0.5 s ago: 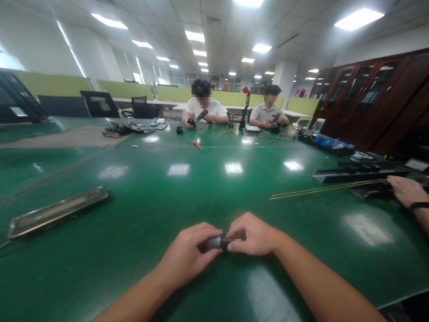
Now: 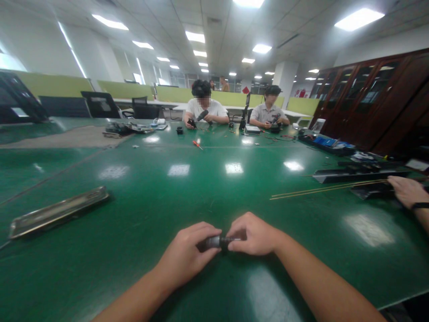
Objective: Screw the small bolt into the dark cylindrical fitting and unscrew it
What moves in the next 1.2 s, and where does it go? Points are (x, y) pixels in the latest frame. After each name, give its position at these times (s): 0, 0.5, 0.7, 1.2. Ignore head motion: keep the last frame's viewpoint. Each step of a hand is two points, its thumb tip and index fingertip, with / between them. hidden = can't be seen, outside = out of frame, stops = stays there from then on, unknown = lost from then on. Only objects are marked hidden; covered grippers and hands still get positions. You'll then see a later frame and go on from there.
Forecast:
left hand: (217, 247)/(223, 238) (215, 245)/(221, 235) (214, 243)/(219, 234) (211, 240)/(217, 230)
right hand: (229, 251)/(226, 248) (229, 248)/(227, 246) (229, 246)/(228, 245) (231, 241)/(230, 239)

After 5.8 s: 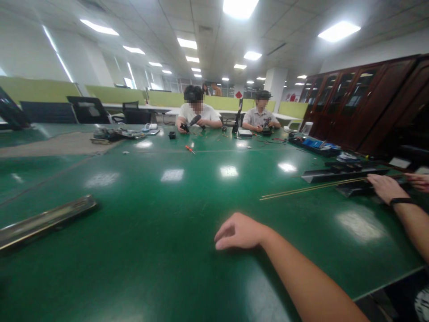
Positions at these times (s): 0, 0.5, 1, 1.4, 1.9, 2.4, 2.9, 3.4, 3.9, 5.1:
dark cylindrical fitting with small bolt: hidden hidden hidden (214, 245) (212, 246) (212, 246) (211, 244) (210, 243) (210, 241) (208, 237)
right hand: (216, 252)/(214, 244) (215, 254)/(213, 245) (217, 250)/(214, 239) (226, 225)/(222, 224) (223, 240)/(221, 242) (222, 246)/(220, 251) (223, 246)/(220, 249) (222, 247)/(221, 245) (222, 247)/(223, 243) (224, 245)/(224, 241)

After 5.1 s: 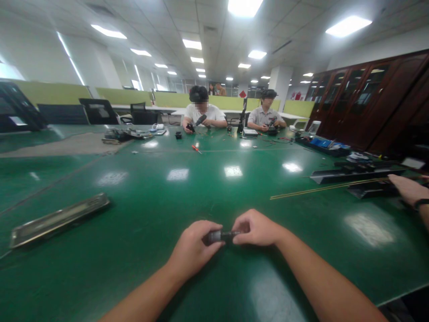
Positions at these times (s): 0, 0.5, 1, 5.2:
right hand: (233, 244)/(234, 240) (230, 238)/(233, 236) (231, 242)/(234, 242) (223, 265)/(215, 251)

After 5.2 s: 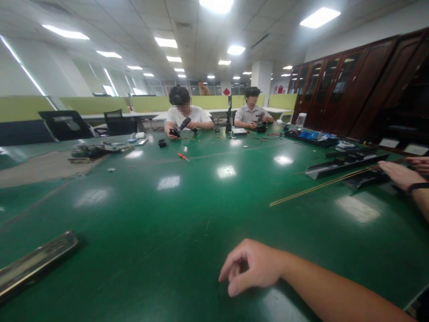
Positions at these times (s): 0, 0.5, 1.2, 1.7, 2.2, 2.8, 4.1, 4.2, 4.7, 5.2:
dark cylindrical fitting with small bolt: hidden hidden (208, 258) (209, 271) (217, 270) (219, 272) (216, 269) (216, 269) (214, 268) (213, 267)
right hand: (230, 307)/(218, 284) (230, 309)/(219, 285) (238, 245)/(227, 235) (235, 252)/(227, 242) (229, 286)/(224, 266) (230, 280)/(230, 273) (231, 277)/(231, 269) (231, 276)/(231, 269) (231, 273)/(233, 267) (232, 269)/(234, 266)

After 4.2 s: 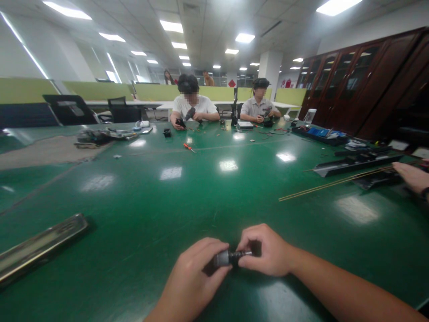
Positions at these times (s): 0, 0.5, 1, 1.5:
right hand: (239, 266)/(239, 259) (240, 263)/(241, 257) (240, 259)/(242, 256) (241, 255)/(242, 254)

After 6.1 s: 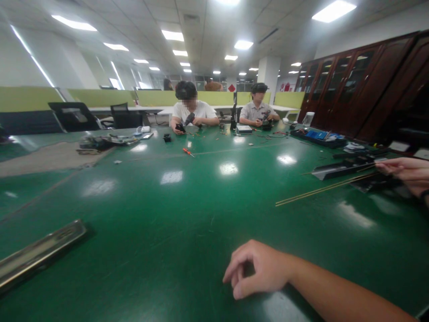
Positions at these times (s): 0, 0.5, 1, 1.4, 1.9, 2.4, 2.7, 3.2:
dark cylindrical fitting with small bolt: hidden hidden (145, 269) (212, 265) (216, 272) stops
right hand: (235, 314)/(223, 286) (235, 311)/(223, 287) (233, 289)/(224, 270) (238, 277)/(223, 238) (235, 294)/(227, 259) (231, 286)/(230, 271) (231, 277)/(230, 272) (232, 274)/(231, 271)

